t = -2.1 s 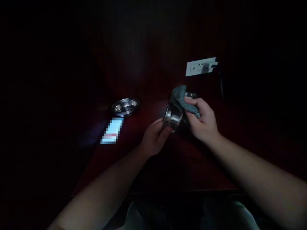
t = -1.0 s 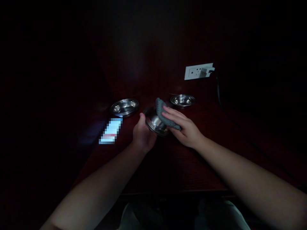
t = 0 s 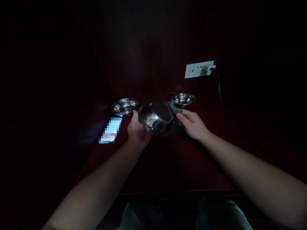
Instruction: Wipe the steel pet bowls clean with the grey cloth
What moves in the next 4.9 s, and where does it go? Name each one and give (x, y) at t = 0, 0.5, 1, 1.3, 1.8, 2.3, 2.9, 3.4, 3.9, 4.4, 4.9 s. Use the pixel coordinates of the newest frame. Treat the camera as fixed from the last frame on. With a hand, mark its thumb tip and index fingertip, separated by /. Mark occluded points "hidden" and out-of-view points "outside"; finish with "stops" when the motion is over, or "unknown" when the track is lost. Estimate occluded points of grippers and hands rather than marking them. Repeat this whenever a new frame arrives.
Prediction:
deep steel bowl: (156, 118) (151, 111) (152, 114) (158, 119) (164, 121) (152, 109) (158, 104) (159, 104) (160, 105) (165, 116) (169, 120)
grey cloth: (176, 112) (172, 110) (160, 115) (161, 111) (173, 107) (169, 120) (165, 128) (166, 125) (171, 121) (179, 115) (182, 112)
left hand: (136, 109)/(148, 105) (131, 106)/(142, 98) (141, 109)/(154, 105) (155, 118)/(167, 117) (156, 122)/(167, 125) (141, 119)/(156, 112) (154, 118)/(164, 115) (158, 119)/(167, 119) (160, 121)/(168, 122) (158, 124)/(162, 132) (159, 128)/(164, 137)
right hand: (175, 114)/(169, 116) (173, 117)/(168, 106) (164, 130)/(157, 112) (166, 129)/(158, 108) (176, 113)/(169, 101) (171, 116)/(166, 118) (167, 126)/(169, 132) (168, 126)/(168, 129) (176, 118)/(172, 121) (181, 111)/(177, 113) (182, 110)/(180, 110)

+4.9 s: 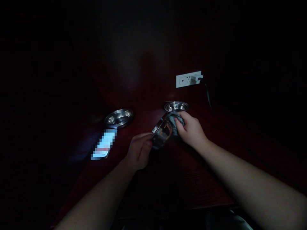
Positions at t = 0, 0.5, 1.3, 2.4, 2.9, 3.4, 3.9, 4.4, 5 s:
deep steel bowl: (162, 132) (156, 126) (149, 118) (159, 130) (157, 128) (152, 124) (151, 124) (149, 124) (156, 123)
grey cloth: (176, 122) (173, 126) (165, 133) (175, 124) (175, 124) (174, 125) (174, 127) (166, 135) (168, 131)
right hand: (175, 120)/(173, 120) (171, 124)/(171, 125) (166, 133)/(167, 132) (174, 122)/(173, 121) (177, 125)/(173, 121) (172, 126)/(174, 124) (170, 126)/(172, 124) (167, 137)/(167, 136) (170, 131)/(169, 128)

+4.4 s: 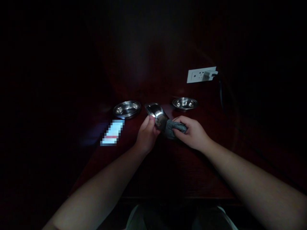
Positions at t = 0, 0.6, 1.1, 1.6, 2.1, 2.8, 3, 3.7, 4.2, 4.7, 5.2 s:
deep steel bowl: (157, 116) (164, 116) (162, 124) (160, 123) (159, 123) (162, 117) (163, 116) (165, 118) (163, 117) (167, 119) (169, 119)
grey cloth: (173, 129) (176, 125) (182, 117) (183, 117) (181, 120) (182, 121) (181, 121) (182, 120) (182, 120) (184, 119) (184, 119)
left hand: (154, 115)/(161, 114) (166, 126)/(168, 133) (151, 118)/(158, 127) unknown
right hand: (174, 131)/(174, 130) (178, 125)/(178, 123) (185, 117)/(185, 115) (183, 119)/(183, 117) (179, 121)/(180, 119) (179, 121)/(182, 120) stops

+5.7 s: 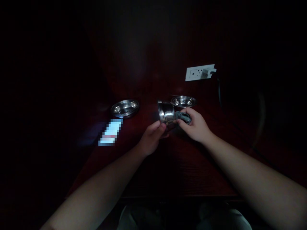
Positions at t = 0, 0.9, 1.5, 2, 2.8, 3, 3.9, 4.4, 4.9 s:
deep steel bowl: (168, 116) (159, 115) (159, 111) (161, 112) (164, 113) (166, 114) stops
grey cloth: (183, 118) (177, 122) (175, 124) (175, 124) (180, 118) (181, 118) (179, 120) (183, 116) (183, 117)
left hand: (165, 124)/(172, 121) (152, 113)/(161, 111) (161, 120)/(168, 119) (168, 126)/(173, 127) (168, 127)/(170, 133) (167, 126)/(167, 134) (158, 121)/(168, 122) stops
right hand: (178, 121)/(180, 119) (176, 125)/(180, 123) (174, 127)/(177, 125) (173, 127)/(176, 124) (178, 120)/(181, 118) (179, 119)/(181, 117) (177, 122)/(180, 119) (181, 117)/(184, 116) (180, 118)/(184, 116)

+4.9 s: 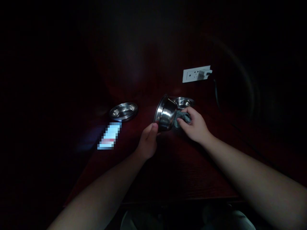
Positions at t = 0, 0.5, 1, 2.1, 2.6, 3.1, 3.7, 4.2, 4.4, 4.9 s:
deep steel bowl: (166, 114) (168, 116) (165, 113) (165, 114) (158, 111) (164, 113) (175, 119) (176, 119) (174, 120) (156, 115)
grey cloth: (181, 118) (185, 116) (178, 124) (180, 121) (176, 126) (184, 118) (191, 113) (187, 105) (184, 107) (169, 120)
left hand: (156, 122)/(167, 124) (159, 124)/(169, 128) (157, 123)/(167, 124) (158, 123)/(168, 124) (145, 115)/(158, 114) (150, 118)/(161, 119) (165, 129)/(177, 132) (167, 131)/(176, 138) (166, 130)/(176, 135) (154, 119)/(164, 120)
right hand: (179, 119)/(182, 118) (182, 117)/(185, 115) (176, 124)/(177, 123) (177, 122)/(179, 120) (174, 127)/(176, 125) (180, 116)/(182, 115) (186, 109)/(190, 109) (189, 109)/(193, 109) (185, 112)/(189, 112) (174, 131)/(173, 128)

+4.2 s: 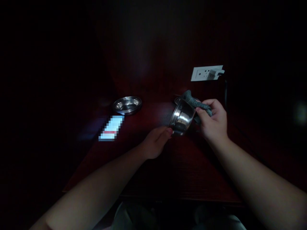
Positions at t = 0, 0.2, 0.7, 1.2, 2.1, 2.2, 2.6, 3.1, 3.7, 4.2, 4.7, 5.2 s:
deep steel bowl: (182, 118) (179, 118) (161, 112) (155, 103) (179, 111) (181, 113) (180, 113) (177, 116) (159, 112) stops
grey cloth: (195, 103) (192, 105) (174, 118) (173, 123) (192, 122) (195, 120) (197, 114) (188, 111) (168, 121) (169, 122) (173, 123) (175, 122)
left hand: (171, 128)/(179, 137) (171, 127)/(180, 134) (159, 115)/(169, 117) (144, 106)/(158, 102) (169, 126)/(181, 129) (172, 128)/(185, 130) (170, 127)/(182, 132) (171, 127)/(178, 134) (156, 114)/(168, 115) (152, 112)/(164, 114) (152, 112)/(162, 113) (154, 112)/(163, 113)
right hand: (196, 108)/(201, 108) (193, 110)/(197, 111) (178, 129)/(178, 126) (176, 130)/(175, 127) (188, 111)/(191, 112) (189, 111)/(191, 112) (192, 112)/(194, 112) (188, 118)/(189, 114) (175, 135)/(171, 134) (177, 133)/(171, 132) (177, 130)/(173, 129) (179, 125)/(177, 123)

